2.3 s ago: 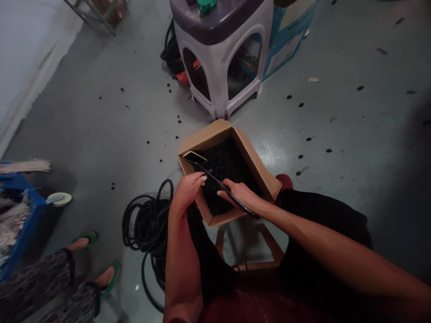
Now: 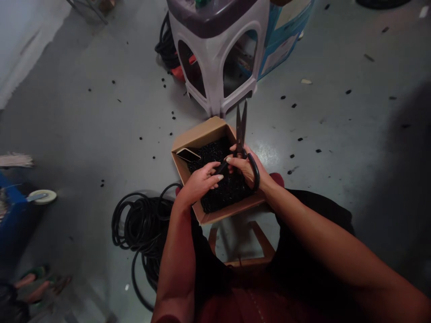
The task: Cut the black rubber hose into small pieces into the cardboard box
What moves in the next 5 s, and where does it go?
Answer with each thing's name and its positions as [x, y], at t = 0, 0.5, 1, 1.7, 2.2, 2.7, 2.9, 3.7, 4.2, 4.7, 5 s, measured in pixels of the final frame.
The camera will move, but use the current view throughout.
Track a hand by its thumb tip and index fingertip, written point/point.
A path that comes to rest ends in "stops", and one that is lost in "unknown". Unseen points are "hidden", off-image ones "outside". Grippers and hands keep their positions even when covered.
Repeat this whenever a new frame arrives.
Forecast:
large black-handled scissors: [242, 151] [244, 150] [226, 166] [220, 174] [219, 174] [219, 175] [219, 174] [217, 177] [217, 175] [218, 176] [222, 177]
coiled black rubber hose: [143, 224] [143, 223] [138, 224] [135, 225] [136, 225] [137, 224] [138, 224] [136, 225] [128, 232] [118, 228] [125, 223]
left hand: [222, 177]/[221, 164] [214, 168]/[216, 164] [195, 160]/[198, 155] [192, 162]/[195, 156] [193, 163]/[197, 158] [195, 165]/[199, 161] [197, 164]/[200, 160] [197, 163]/[201, 168] [197, 163]/[200, 171] [197, 168]/[199, 173] [202, 171]/[206, 168]
right hand: [226, 159]/[231, 150] [229, 156]/[233, 148] [216, 174]/[218, 167] [211, 184]/[213, 175] [211, 184]/[213, 176] [211, 184]/[214, 177] [213, 182]/[215, 177] [213, 182]/[217, 180] [215, 181]/[219, 180] [215, 184]/[220, 180] [219, 187]/[225, 183]

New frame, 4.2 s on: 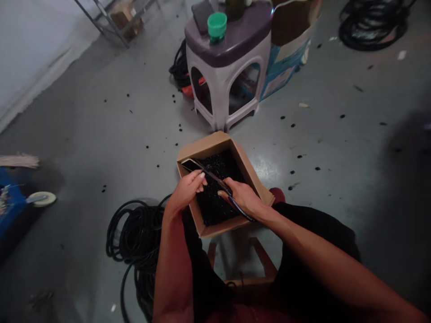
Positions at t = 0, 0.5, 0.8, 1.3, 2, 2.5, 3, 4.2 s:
large black-handled scissors: [223, 187] [224, 187] [228, 189] [232, 185] [238, 184] [238, 185] [242, 189] [249, 178]
coiled black rubber hose: [138, 236] [129, 232] [134, 227] [139, 224] [159, 220] [154, 211] [151, 212] [147, 241]
left hand: [206, 174]/[207, 181] [206, 179]/[207, 184] [209, 181]/[212, 179] [216, 178]/[217, 178] [226, 176]/[222, 185] [228, 180]/[223, 185] [226, 183]/[227, 184] [221, 175]/[222, 181]
right hand: [221, 192]/[224, 191] [221, 195]/[226, 191] [224, 198]/[230, 194] [231, 194]/[234, 189] [235, 196]/[237, 188] [236, 198]/[238, 187] [241, 198]/[244, 193] [241, 181]/[245, 183]

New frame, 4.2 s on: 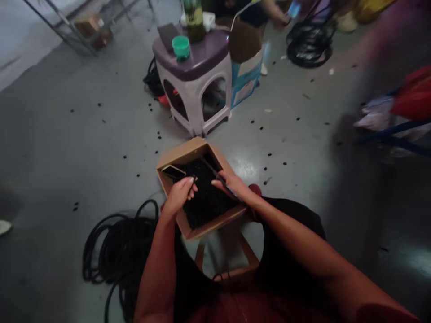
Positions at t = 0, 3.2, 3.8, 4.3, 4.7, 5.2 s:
large black-handled scissors: [220, 179] [207, 171] [211, 168] [211, 169] [214, 166] [204, 182]
coiled black rubber hose: [123, 251] [135, 236] [131, 241] [128, 239] [125, 241] [115, 249]
left hand: [194, 179]/[197, 184] [185, 168]/[192, 175] [197, 184]/[201, 173] [201, 186]/[201, 169] [197, 184]/[199, 180] [177, 176]/[179, 169]
right hand: [213, 183]/[218, 184] [200, 180]/[205, 179] [201, 179]/[206, 171] [203, 181]/[205, 172] [205, 174]/[207, 168] [196, 192]/[200, 184]

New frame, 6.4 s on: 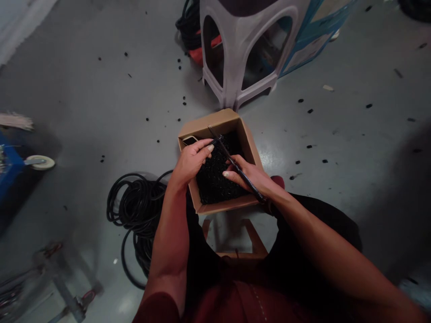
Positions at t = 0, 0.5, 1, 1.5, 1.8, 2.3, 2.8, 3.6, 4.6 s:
left hand: [212, 147]/[216, 140] [217, 151]/[220, 146] [217, 151]/[220, 146] [218, 148]/[217, 161] [218, 149]/[218, 160] [217, 153]/[217, 159] [217, 154]/[220, 149] stops
right hand: [224, 174]/[226, 165] [224, 174]/[227, 164] [226, 168]/[229, 166] [228, 168]/[234, 168] [228, 170]/[232, 169] [228, 171]/[232, 169] [229, 171]/[233, 168] stops

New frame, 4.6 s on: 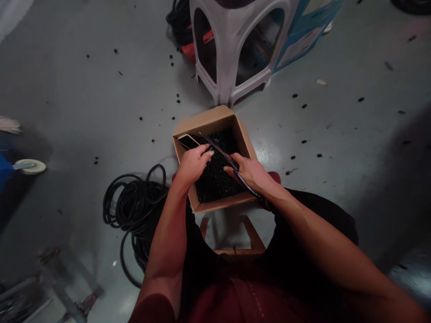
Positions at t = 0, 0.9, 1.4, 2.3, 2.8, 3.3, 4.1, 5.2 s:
large black-handled scissors: [230, 161] [237, 155] [245, 150] [255, 145] [255, 145] [255, 145] [253, 146] [252, 148]
left hand: [211, 152]/[213, 147] [210, 153]/[211, 141] [222, 161]/[227, 153] [226, 161]/[229, 155] [225, 160]/[228, 154] [223, 158]/[227, 154] [223, 159]/[227, 154] [222, 160]/[227, 158]
right hand: [226, 168]/[229, 165] [229, 159]/[231, 161] [232, 152]/[232, 155] [240, 145]/[243, 149] [240, 145]/[242, 149] [240, 147]/[242, 147] [238, 150]/[243, 149] [237, 154]/[242, 152]

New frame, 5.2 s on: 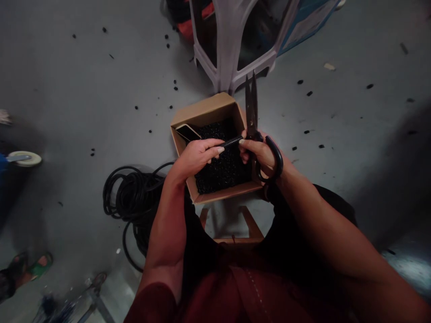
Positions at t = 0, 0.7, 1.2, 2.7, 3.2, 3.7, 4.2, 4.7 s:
large black-handled scissors: [255, 136] [245, 137] [237, 145] [233, 152] stops
left hand: [222, 149]/[227, 147] [203, 137]/[209, 132] [199, 133]/[202, 124] [207, 134]/[212, 125] [206, 136]/[212, 128] [206, 138]/[212, 131] [208, 136]/[212, 136] [212, 141]/[215, 136]
right hand: [238, 143]/[244, 141] [232, 146]/[235, 144] [227, 153]/[230, 144] [221, 161]/[224, 153] [224, 156]/[226, 152] [225, 157]/[228, 154] stops

